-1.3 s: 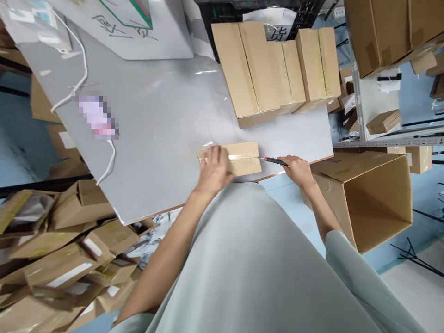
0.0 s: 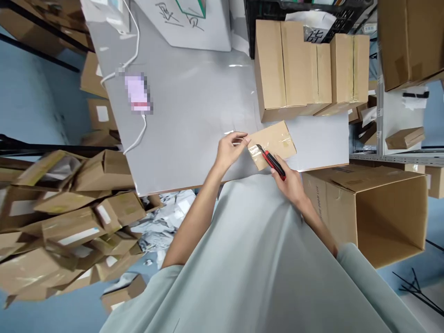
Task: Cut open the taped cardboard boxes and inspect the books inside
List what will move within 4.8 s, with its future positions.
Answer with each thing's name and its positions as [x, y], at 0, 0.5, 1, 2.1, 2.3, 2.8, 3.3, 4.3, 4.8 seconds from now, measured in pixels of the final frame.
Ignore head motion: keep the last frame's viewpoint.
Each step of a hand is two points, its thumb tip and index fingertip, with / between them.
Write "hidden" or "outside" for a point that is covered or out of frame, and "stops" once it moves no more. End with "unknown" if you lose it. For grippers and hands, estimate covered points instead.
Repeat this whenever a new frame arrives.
red and black utility knife: [273, 163] [259, 163] [255, 165] [256, 162] [258, 166] [293, 172] [299, 148] stops
left hand: [249, 136]/[248, 136] [251, 137]/[249, 136] [251, 136]/[248, 136] [251, 137]/[248, 138] [250, 138]/[247, 138] [257, 139]/[260, 135] [288, 159]/[289, 136] stops
right hand: [274, 170]/[272, 154] [264, 171]/[261, 155] [260, 175]/[260, 157] [263, 178]/[258, 159] [267, 186]/[260, 167] [291, 185]/[292, 167] [296, 160]/[299, 142] [298, 164]/[303, 144] [298, 168]/[302, 146]

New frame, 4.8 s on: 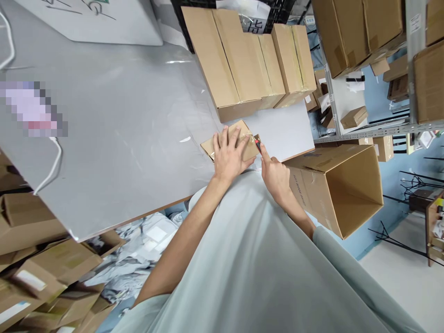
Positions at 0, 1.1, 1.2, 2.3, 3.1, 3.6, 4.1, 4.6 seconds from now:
small brown cardboard box: [231, 145] [240, 150] [240, 152] [191, 166] [160, 166] [162, 166] [161, 163] [165, 161]
red and black utility knife: [259, 145] [262, 147] [262, 148] [262, 151] [264, 155] stops
left hand: [255, 157]/[251, 135] [256, 163]/[255, 142] [257, 164]/[256, 144] [177, 188]/[155, 163] [168, 187]/[163, 186] [176, 185]/[167, 184] [144, 174]/[131, 172] [167, 171]/[170, 157]
right hand: [265, 163]/[264, 141] [267, 158]/[266, 138] [267, 160]/[266, 142] [263, 155]/[263, 153] [218, 171]/[212, 148] [209, 127]/[213, 131] [202, 154]/[207, 126] [230, 144]/[230, 140]

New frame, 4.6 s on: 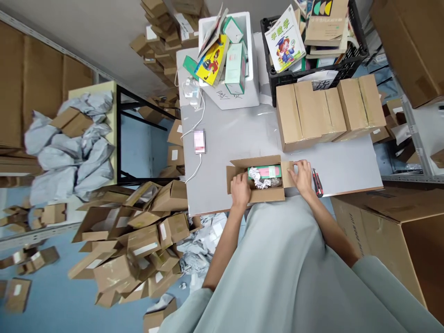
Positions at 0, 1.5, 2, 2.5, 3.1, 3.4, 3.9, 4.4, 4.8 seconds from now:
small brown cardboard box: [259, 179] [258, 181] [258, 181] [258, 181] [262, 174] [228, 177] [191, 189] [198, 188] [198, 188]
green and pink product box: [266, 172] [267, 169] [251, 164] [295, 130] [300, 123] [300, 123] [300, 123] [297, 121] [288, 145]
left hand: [245, 182]/[248, 173] [269, 174]/[261, 170] [237, 164]/[224, 165] [273, 139]/[273, 129] [243, 177]/[234, 169] [216, 191]/[220, 194] [186, 210]/[181, 210] [251, 166]/[250, 156] [256, 159]/[246, 147]
right hand: [289, 168]/[290, 165] [275, 180]/[272, 167] [273, 175]/[282, 153] [300, 148]/[314, 134] [283, 185]/[284, 175] [252, 176]/[253, 165] [219, 186]/[219, 174] [301, 141]/[316, 122] [295, 160]/[291, 154]

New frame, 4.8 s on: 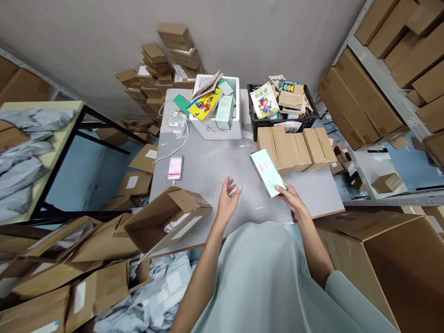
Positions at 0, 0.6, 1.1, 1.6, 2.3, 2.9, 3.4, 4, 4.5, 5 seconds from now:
green and pink product box: [268, 173] [254, 195] [257, 201] [264, 204] [249, 212] [237, 223] [244, 211] [252, 195] [245, 195] [245, 202]
left hand: [240, 185]/[230, 175] [242, 184]/[237, 177] [255, 209]/[251, 188] [263, 223]/[260, 202] [247, 233]/[248, 211] [239, 244]/[241, 215] [232, 233]/[238, 214] [246, 221]/[246, 207] [243, 223]/[237, 204] [238, 229]/[243, 214]
right hand: [274, 186]/[270, 182] [254, 221]/[260, 193] [265, 219]/[255, 212] [268, 180]/[263, 168] [251, 188]/[250, 184] [229, 214]/[247, 186] [250, 194]/[260, 178] [255, 183]/[264, 166] [243, 185]/[260, 164] [247, 183]/[257, 166]

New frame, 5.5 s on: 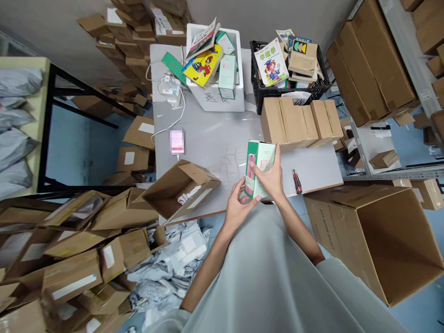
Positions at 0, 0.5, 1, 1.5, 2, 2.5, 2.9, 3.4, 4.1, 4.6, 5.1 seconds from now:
green and pink product box: [259, 170] [255, 164] [251, 156] [253, 158] [255, 160] [256, 155] [255, 158] [250, 154] [252, 158] [249, 159] [243, 158]
left hand: [258, 196]/[246, 177] [250, 190]/[248, 176] [249, 180]/[242, 165] [247, 178]/[248, 168] [248, 177]/[246, 167] [255, 177]/[247, 165] [247, 177]/[249, 170] [247, 173]/[243, 166] [248, 177]/[243, 169] [247, 182]/[237, 167] [236, 177]/[225, 165]
right hand: [250, 162]/[276, 139] [259, 152]/[269, 133] [246, 144]/[262, 126] [256, 139]/[265, 133] [255, 140]/[261, 137] [254, 139]/[266, 131] [257, 138]/[260, 134] [249, 136]/[256, 126] [253, 141]/[258, 136] [260, 148]/[260, 139] [254, 168]/[253, 149]

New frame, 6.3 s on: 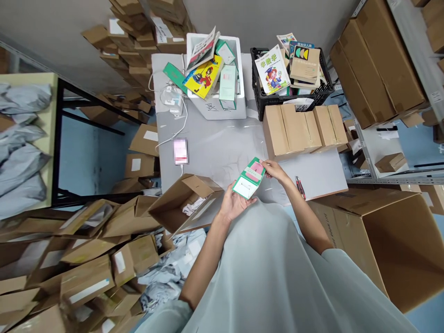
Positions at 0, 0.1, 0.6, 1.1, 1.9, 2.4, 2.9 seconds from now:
green and pink product box: [250, 179] [251, 178] [255, 163] [262, 150] [250, 106] [222, 71] [222, 66]
left hand: [237, 180]/[249, 183] [238, 180]/[250, 182] [253, 174]/[247, 167] [261, 165]/[253, 153] [248, 127]/[242, 116] [218, 85]/[216, 83] [217, 77]/[219, 79]
right hand: [258, 161]/[261, 169] [260, 161]/[262, 168] [265, 170]/[264, 162] [272, 167]/[271, 161] [256, 129]/[260, 123] [218, 84]/[224, 83] [216, 78]/[222, 77]

